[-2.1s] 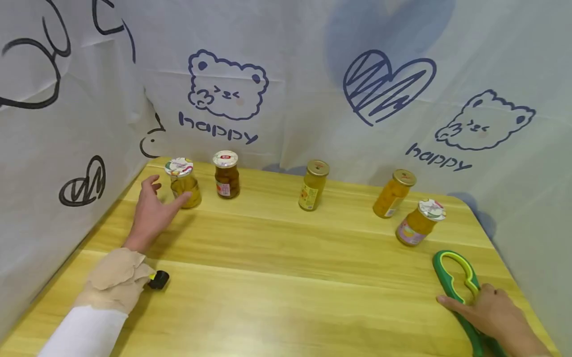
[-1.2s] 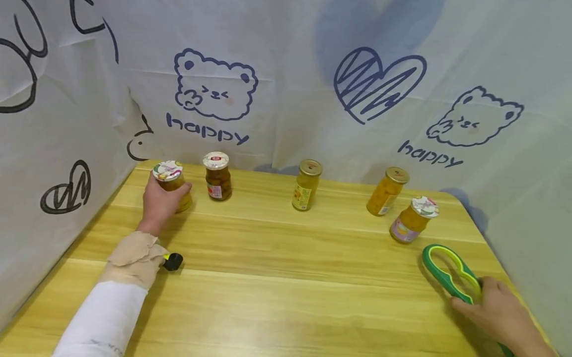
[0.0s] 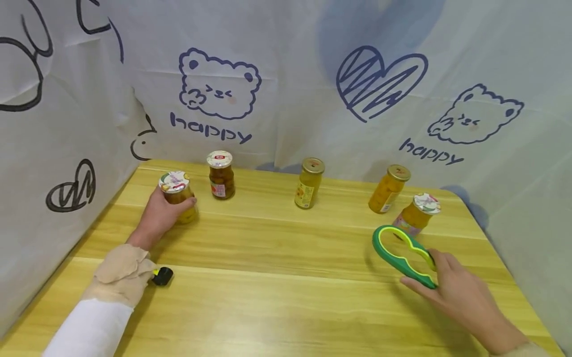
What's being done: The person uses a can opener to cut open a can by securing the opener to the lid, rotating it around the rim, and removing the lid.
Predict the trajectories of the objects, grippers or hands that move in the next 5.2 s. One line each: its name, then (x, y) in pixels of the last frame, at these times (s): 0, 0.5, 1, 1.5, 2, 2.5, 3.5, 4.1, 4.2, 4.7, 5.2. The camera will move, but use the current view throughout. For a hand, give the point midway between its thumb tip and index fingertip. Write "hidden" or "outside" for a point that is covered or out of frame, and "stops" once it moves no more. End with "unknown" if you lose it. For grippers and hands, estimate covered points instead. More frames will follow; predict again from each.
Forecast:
green and yellow jar opener: (416, 261) (385, 243) (334, 219) (282, 209) (225, 196) (185, 203) (179, 211) stops
glass jar of yellow fruit: (181, 200) (181, 210) (182, 218) (183, 226) (183, 231) (182, 233) (190, 239) stops
white lid with colorful pattern: (173, 181) (174, 190) (175, 199) (176, 207) (176, 211) (178, 209) (184, 212) (180, 213) stops
left hand: (191, 188) (193, 197) (194, 206) (196, 214) (196, 219) (195, 216) (200, 222) stops
right hand: (407, 262) (378, 245) (332, 229) (285, 218) (234, 208) (197, 212) (191, 221) (192, 215) (192, 215) (193, 215) (213, 215)

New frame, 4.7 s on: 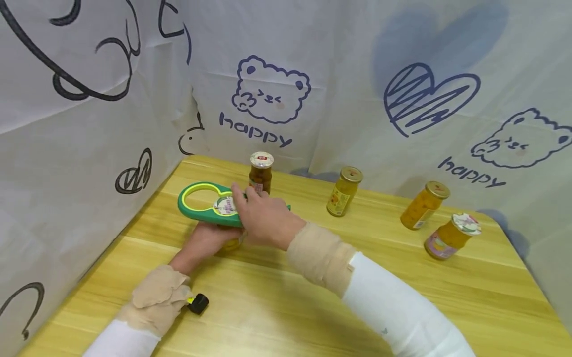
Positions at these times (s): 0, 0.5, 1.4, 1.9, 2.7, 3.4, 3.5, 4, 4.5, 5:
green and yellow jar opener: (225, 206) (225, 207) (224, 210) (224, 210) (229, 206) (240, 207) (243, 206) (259, 203) (268, 209) (276, 209)
glass jar of yellow fruit: (230, 233) (228, 234) (225, 234) (226, 233) (231, 233) (233, 228) (233, 227) (235, 222) (235, 217) (241, 210)
white lid with colorful pattern: (227, 205) (226, 206) (225, 208) (226, 208) (231, 203) (245, 206) (247, 207) (257, 209) (264, 209) (272, 208)
left hand: (243, 214) (241, 217) (241, 229) (241, 224) (246, 213) (241, 207) (241, 207) (241, 204) (237, 200) (224, 185)
right hand: (238, 210) (255, 211) (254, 206) (251, 196) (261, 200) (260, 227) (261, 228) (258, 236) (259, 241) (265, 239)

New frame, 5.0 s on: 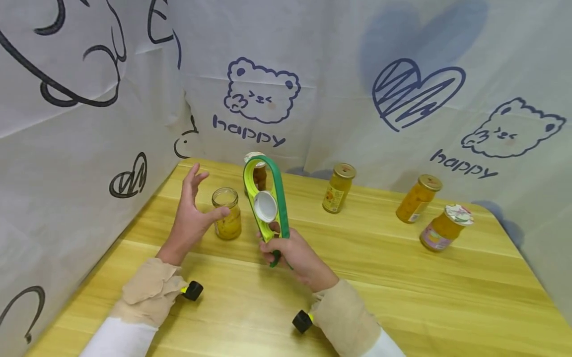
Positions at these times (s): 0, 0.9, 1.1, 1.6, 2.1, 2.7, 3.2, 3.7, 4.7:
green and yellow jar opener: (269, 207) (262, 213) (262, 213) (259, 215) (268, 209) (296, 193) stops
white lid with colorful pattern: (265, 206) (259, 213) (258, 215) (257, 218) (254, 216) (251, 235) (246, 240) (241, 239) (230, 249)
left hand: (218, 185) (262, 210) (261, 210) (259, 213) (258, 213) (258, 234) (252, 241) (247, 240) (229, 254)
right hand: (259, 237) (254, 246) (254, 246) (258, 251) (268, 245) (287, 227) stops

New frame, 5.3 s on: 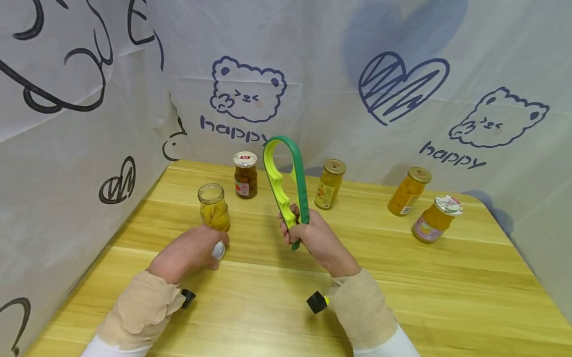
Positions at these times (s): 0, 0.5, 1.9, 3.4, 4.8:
green and yellow jar opener: (289, 190) (297, 185) (313, 178) (317, 179) (306, 183)
glass jar of dark red fruit: (246, 178) (246, 178) (247, 177) (246, 177) (265, 196)
white lid with red logo: (245, 159) (245, 159) (246, 159) (246, 163) (263, 181)
left hand: (224, 255) (240, 243) (248, 182) (251, 172) (268, 190)
right hand: (282, 224) (287, 217) (301, 208) (308, 208) (303, 207)

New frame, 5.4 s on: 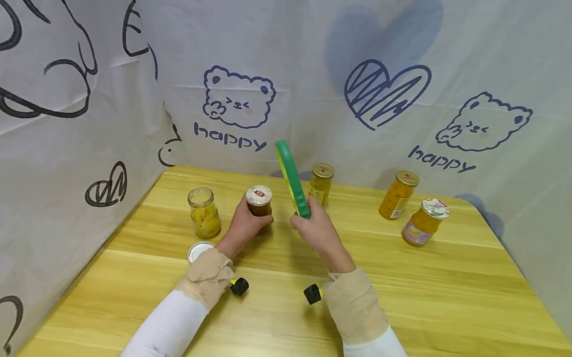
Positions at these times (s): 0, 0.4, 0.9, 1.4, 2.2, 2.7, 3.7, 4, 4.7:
green and yellow jar opener: (294, 185) (292, 187) (285, 195) (283, 198) (263, 198) stops
right hand: (293, 213) (290, 213) (286, 219) (286, 219) (279, 202) (273, 203) (269, 204) (273, 202) (283, 213)

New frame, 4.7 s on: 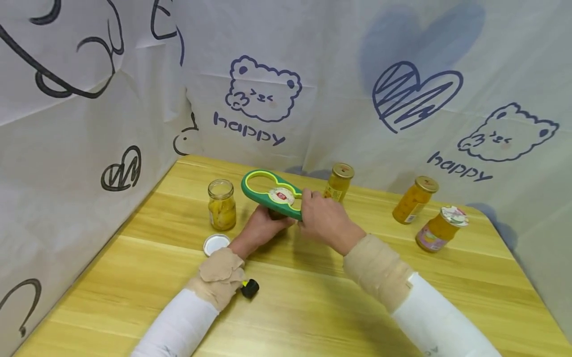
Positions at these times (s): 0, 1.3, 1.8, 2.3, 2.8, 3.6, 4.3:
green and yellow jar opener: (281, 196) (279, 197) (279, 198) (278, 197) (282, 196) (308, 199) (315, 203)
white lid with red logo: (282, 195) (280, 196) (280, 197) (279, 195) (283, 196) (304, 202) (311, 203)
right hand: (302, 211) (303, 199) (301, 194) (300, 188) (305, 192) (302, 228) (302, 233)

